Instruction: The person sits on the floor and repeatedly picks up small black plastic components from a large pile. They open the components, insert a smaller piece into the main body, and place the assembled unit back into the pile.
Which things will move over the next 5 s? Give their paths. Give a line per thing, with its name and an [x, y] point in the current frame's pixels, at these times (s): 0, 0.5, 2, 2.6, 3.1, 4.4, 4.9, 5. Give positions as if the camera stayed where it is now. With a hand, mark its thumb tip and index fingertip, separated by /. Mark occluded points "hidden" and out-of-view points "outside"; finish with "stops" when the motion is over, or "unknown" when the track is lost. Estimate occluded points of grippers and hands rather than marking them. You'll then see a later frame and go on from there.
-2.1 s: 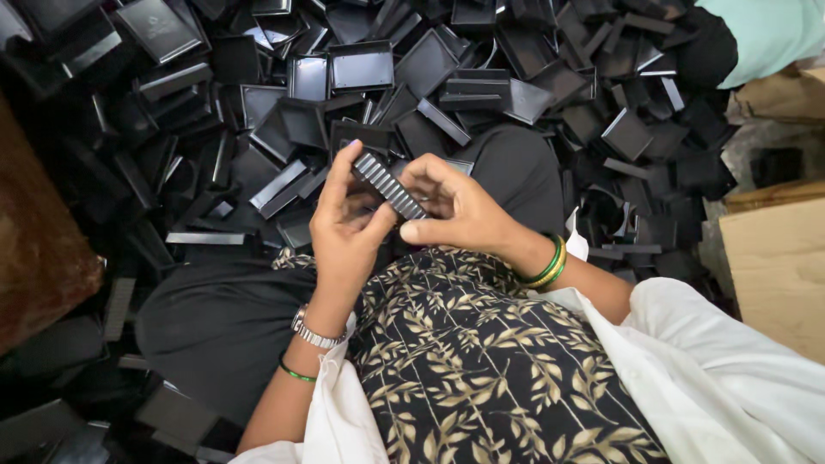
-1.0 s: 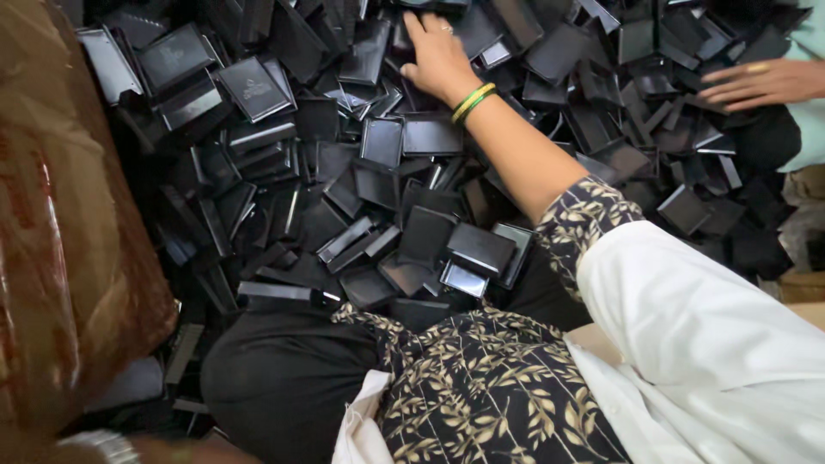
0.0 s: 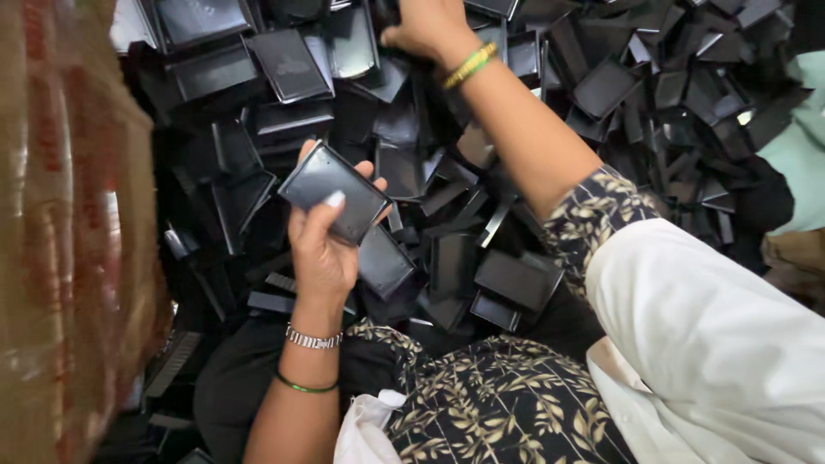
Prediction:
black plastic case lid: [335, 193] [394, 216] hidden hidden hidden hidden hidden hidden
black plastic case lid: hidden hidden hidden [378, 248] [418, 297] hidden hidden hidden
black embossed case half: hidden hidden hidden [463, 138] [480, 289] hidden hidden hidden
black plastic case lid: hidden hidden hidden hidden hidden [394, 162] [341, 239] [322, 215]
left hand: [329, 197]/[317, 150] [391, 218]/[372, 165] [375, 295]/[325, 231] [356, 252]/[343, 218] [436, 304]/[396, 242] unknown
right hand: [380, 39]/[397, 8] [530, 183]/[546, 105] [530, 188]/[547, 154] [443, 176]/[458, 167] [504, 290]/[489, 240] [409, 167]/[413, 162] [366, 243]/[360, 237] [354, 200]/[349, 199]

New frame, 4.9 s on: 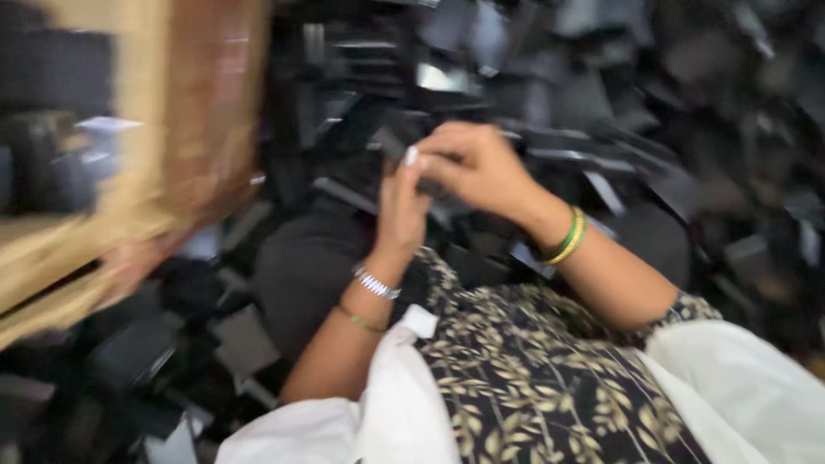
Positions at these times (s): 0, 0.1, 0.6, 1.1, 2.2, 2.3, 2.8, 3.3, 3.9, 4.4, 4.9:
black plastic case lid: [405, 157] [390, 137] [412, 132] [519, 199] hidden hidden hidden hidden hidden hidden hidden
black ribbed case half: hidden hidden [502, 104] [550, 206] hidden hidden hidden hidden hidden hidden hidden
black plastic case lid: hidden hidden hidden hidden hidden hidden [497, 221] [496, 228] [536, 235] hidden hidden
black ribbed case half: hidden hidden hidden hidden hidden hidden [638, 143] [625, 119] [556, 229] hidden hidden
left hand: [415, 172]/[425, 156] [381, 152]/[410, 144] [389, 133]/[410, 122] [519, 208]/[499, 152] [524, 171]/[511, 82] [524, 171]/[511, 82] [481, 183]/[501, 166] [490, 198]/[500, 170] [532, 243]/[512, 172] [473, 170]/[464, 94] [549, 178]/[544, 132]
right hand: [429, 158]/[424, 153] [425, 118]/[420, 117] [493, 117]/[508, 100] [560, 252]/[557, 195] [519, 163]/[528, 156] [519, 167]/[527, 162] [625, 182]/[631, 158] [630, 143]/[639, 119] [567, 287]/[575, 198] unknown

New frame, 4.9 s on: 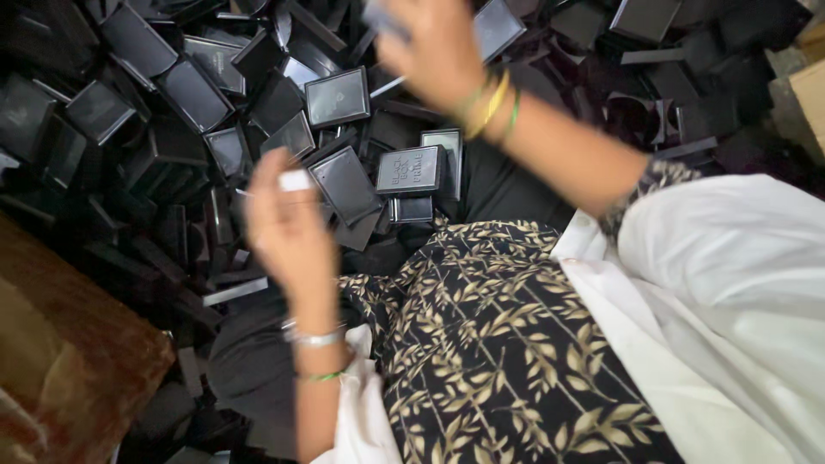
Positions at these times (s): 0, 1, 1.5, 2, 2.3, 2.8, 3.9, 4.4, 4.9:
black plastic case lid: [385, 19] [347, 195] [349, 216] hidden hidden hidden hidden hidden hidden
black ribbed case half: hidden [379, 165] [355, 195] hidden hidden hidden hidden hidden hidden
black plastic case lid: hidden hidden hidden hidden hidden hidden [205, 168] [355, 211] [371, 207]
black ribbed case half: hidden hidden hidden hidden hidden hidden [377, 114] [364, 204] [363, 185]
left hand: [287, 175]/[257, 142] [367, 206]/[304, 168] [312, 222]/[283, 191] [13, 425]/outside [224, 241]/[208, 227] [281, 168]/[263, 156] [198, 173]/[160, 166] [356, 199]/[322, 171] [351, 208]/[317, 172]
right hand: [381, 70]/[369, 36] [404, 204]/[373, 151] [377, 233]/[347, 195] [297, 184]/[267, 154] [312, 107]/[300, 100] [330, 83]/[321, 77] [383, 96]/[369, 69] [387, 230]/[372, 199] [394, 199]/[363, 167]

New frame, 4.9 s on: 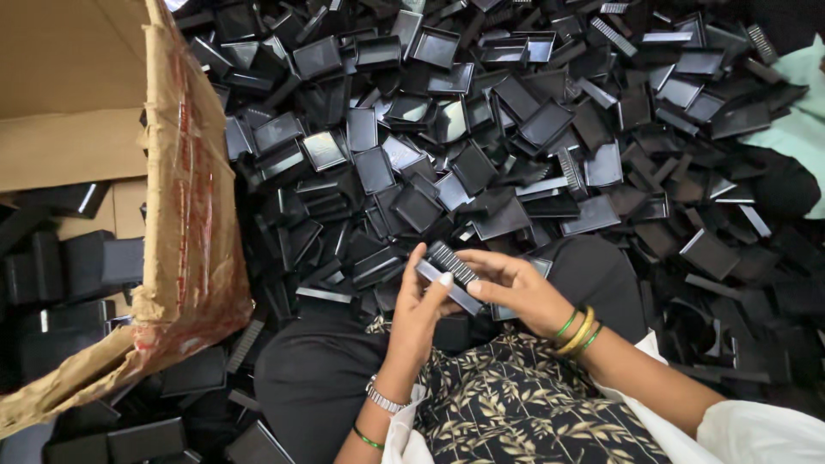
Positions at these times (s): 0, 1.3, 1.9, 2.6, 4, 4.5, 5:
black plastic case lid: hidden hidden [354, 248] [360, 250] [461, 272] [467, 270] hidden
left hand: [438, 277]/[421, 246] [333, 246]/[328, 236] [349, 240]/[368, 229] [339, 240]/[357, 226] [461, 267]/[435, 229] [454, 266]/[440, 239] [110, 254]/[89, 263]

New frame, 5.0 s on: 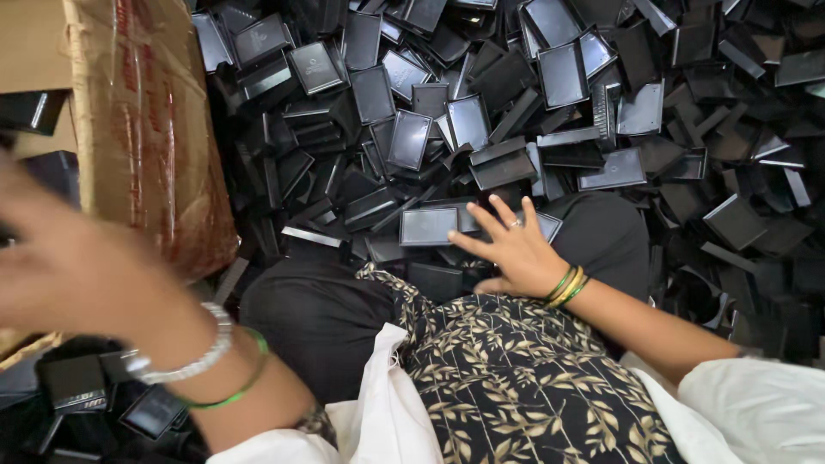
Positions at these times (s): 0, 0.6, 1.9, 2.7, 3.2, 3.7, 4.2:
black ribbed case half: hidden hidden hidden [463, 197] [487, 196] [460, 222] hidden
left hand: [34, 202]/[10, 211] [368, 194]/[366, 180] [435, 220]/[437, 223] [435, 223]/[438, 205] [444, 220]/[429, 177] [415, 214]/[420, 185] unknown
right hand: [476, 287]/[449, 230] [495, 114]/[499, 83] [440, 257]/[454, 199] [471, 238]/[466, 191] [495, 221]/[495, 178] [454, 254]/[445, 213] [484, 40]/[474, 13]

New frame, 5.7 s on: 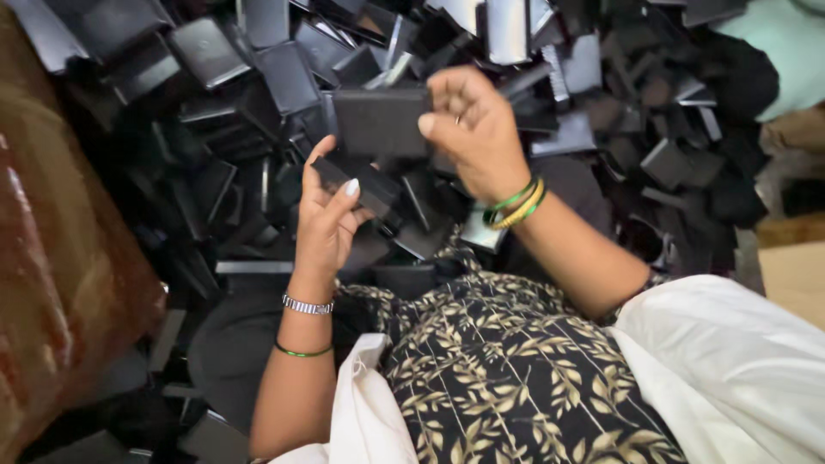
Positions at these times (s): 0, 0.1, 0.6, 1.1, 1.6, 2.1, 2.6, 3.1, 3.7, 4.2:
black plastic case lid: [358, 184] [363, 203] [415, 262] [417, 253] hidden hidden hidden hidden hidden hidden
black ribbed case half: [383, 122] [409, 166] [431, 223] [424, 243] hidden hidden hidden hidden hidden hidden
black plastic case lid: hidden hidden hidden hidden hidden hidden [366, 217] [330, 158] [393, 215] [424, 219]
black ribbed case half: hidden hidden hidden hidden hidden [490, 151] [433, 180] [352, 109] [406, 199] [433, 205]
left hand: [349, 186]/[329, 140] [368, 205]/[345, 149] [428, 264]/[394, 200] [422, 252]/[386, 198] outside [463, 213]/[416, 163] [357, 204]/[343, 187] [322, 166]/[284, 121] [407, 209]/[363, 159] [432, 217]/[389, 165]
right hand: [425, 132]/[431, 94] [441, 175]/[441, 121] [458, 256]/[436, 224] [435, 283]/[423, 217] [532, 83]/[519, 55] [498, 165]/[481, 148] [451, 185]/[448, 152] [387, 143]/[365, 75] [407, 252]/[396, 167] [437, 240]/[434, 179]

